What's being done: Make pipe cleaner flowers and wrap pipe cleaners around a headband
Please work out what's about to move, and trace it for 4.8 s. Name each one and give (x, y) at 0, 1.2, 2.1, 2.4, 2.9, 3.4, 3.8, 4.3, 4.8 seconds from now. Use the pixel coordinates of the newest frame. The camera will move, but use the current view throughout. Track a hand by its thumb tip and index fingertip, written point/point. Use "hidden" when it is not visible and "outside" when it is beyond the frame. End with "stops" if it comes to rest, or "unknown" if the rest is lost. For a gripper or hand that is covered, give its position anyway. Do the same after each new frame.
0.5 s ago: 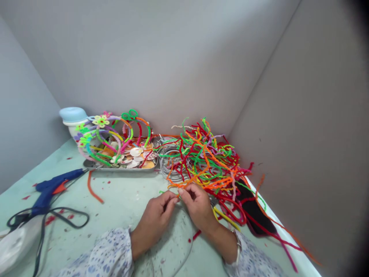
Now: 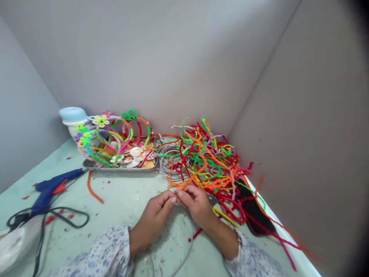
long orange pipe cleaner: (203, 167) (200, 167) (199, 166) (195, 166) (195, 166) (195, 166) (200, 172) (200, 177) (200, 176)
left hand: (177, 198)/(177, 208) (182, 198)/(188, 205) (183, 200)/(188, 208) (185, 203)/(187, 208) (184, 204)/(182, 208) (179, 202)/(181, 205) (179, 203)/(184, 201) (172, 197)/(178, 194) (174, 191)/(181, 194)
right hand: (179, 192)/(176, 195) (185, 187)/(179, 190) (188, 186)/(187, 196) (186, 188)/(182, 194) (186, 188)/(191, 200) (186, 187)/(190, 199) (191, 182)/(191, 185) (191, 179)/(193, 189) (191, 179)/(193, 187)

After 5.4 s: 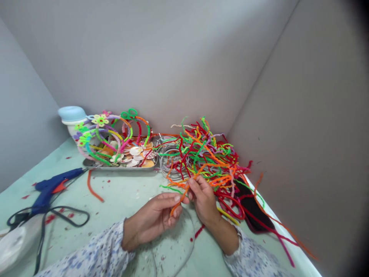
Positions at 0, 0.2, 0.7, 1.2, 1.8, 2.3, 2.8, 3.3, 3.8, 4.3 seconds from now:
left hand: (182, 198)/(187, 201) (184, 200)/(186, 204) (174, 199)/(179, 200) (178, 191)/(183, 200) (180, 198)/(179, 204) (178, 196)/(179, 200) (177, 197)/(180, 200) (176, 189)/(182, 196) (182, 198)/(181, 203) (177, 199)/(177, 201)
right hand: (191, 180)/(190, 186) (191, 180)/(191, 187) (191, 177)/(194, 188) (193, 177)/(193, 186) (192, 176)/(195, 186) (187, 184)/(183, 181) (186, 182)/(187, 189) (186, 182)/(183, 184) (187, 183)/(184, 187) (186, 182)/(190, 193)

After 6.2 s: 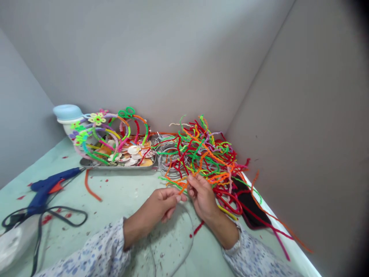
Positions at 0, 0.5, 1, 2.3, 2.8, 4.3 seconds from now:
left hand: (182, 196)/(186, 202) (177, 197)/(180, 202) (175, 195)/(179, 196) (182, 198)/(182, 205) (177, 192)/(181, 201) (174, 188)/(179, 194)
right hand: (189, 176)/(191, 183) (191, 175)/(192, 184) (196, 172)/(198, 183) (191, 177)/(194, 186) (190, 181)/(193, 183) (192, 178)/(192, 187)

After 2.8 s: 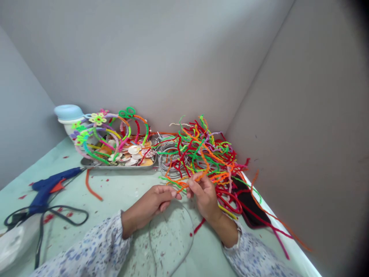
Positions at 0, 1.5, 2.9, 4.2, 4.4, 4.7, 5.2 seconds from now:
long orange pipe cleaner: (198, 178) (198, 178) (195, 178) (197, 177) (197, 177) (197, 175) (177, 202)
left hand: (178, 192)/(182, 200) (175, 187)/(180, 194) (170, 191)/(175, 197) (179, 196)/(174, 198) (175, 195)/(173, 198) (171, 191)/(170, 196) (178, 170)/(176, 177)
right hand: (191, 180)/(193, 182) (192, 177)/(192, 187) (189, 179)/(187, 181) (193, 176)/(192, 185) (192, 176)/(193, 185) (193, 175)/(193, 185) (177, 192)/(178, 204)

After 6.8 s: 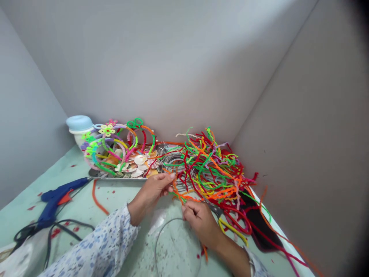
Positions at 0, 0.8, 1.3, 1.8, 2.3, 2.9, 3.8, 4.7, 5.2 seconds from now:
long orange pipe cleaner: (185, 206) (194, 210) (185, 209) (198, 212) (189, 204) (194, 209) (187, 205) (200, 209) (192, 202)
left hand: (176, 174)/(176, 182) (175, 172)/(178, 174) (174, 172)/(173, 177) (172, 169)/(174, 169) (174, 171)/(175, 172) (175, 171)/(179, 172) (174, 171)/(172, 178) (171, 167)/(170, 170) (174, 168)/(173, 174)
right hand: (184, 208)/(189, 222) (192, 209)/(199, 227) (185, 213)/(188, 226) (201, 210)/(212, 229) (186, 203)/(188, 214) (194, 206)/(195, 220) (189, 207)/(190, 216) (200, 203)/(202, 217) (192, 202)/(194, 212)

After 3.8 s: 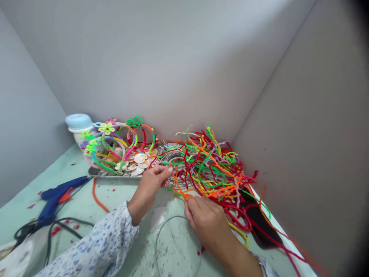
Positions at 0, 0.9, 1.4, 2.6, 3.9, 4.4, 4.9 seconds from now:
long orange pipe cleaner: (187, 202) (200, 205) (192, 199) (199, 205) (199, 208) (197, 208) (195, 208)
left hand: (174, 168)/(172, 175) (171, 164)/(170, 167) (174, 165)/(173, 171) (176, 168)/(173, 172) (181, 174)/(179, 179) (180, 173)/(179, 181) (181, 176)/(178, 182)
right hand: (189, 204)/(190, 213) (199, 199)/(202, 213) (192, 199)/(194, 208) (196, 199)/(199, 211) (188, 193)/(188, 200) (190, 199)/(191, 206) (189, 201)/(191, 209)

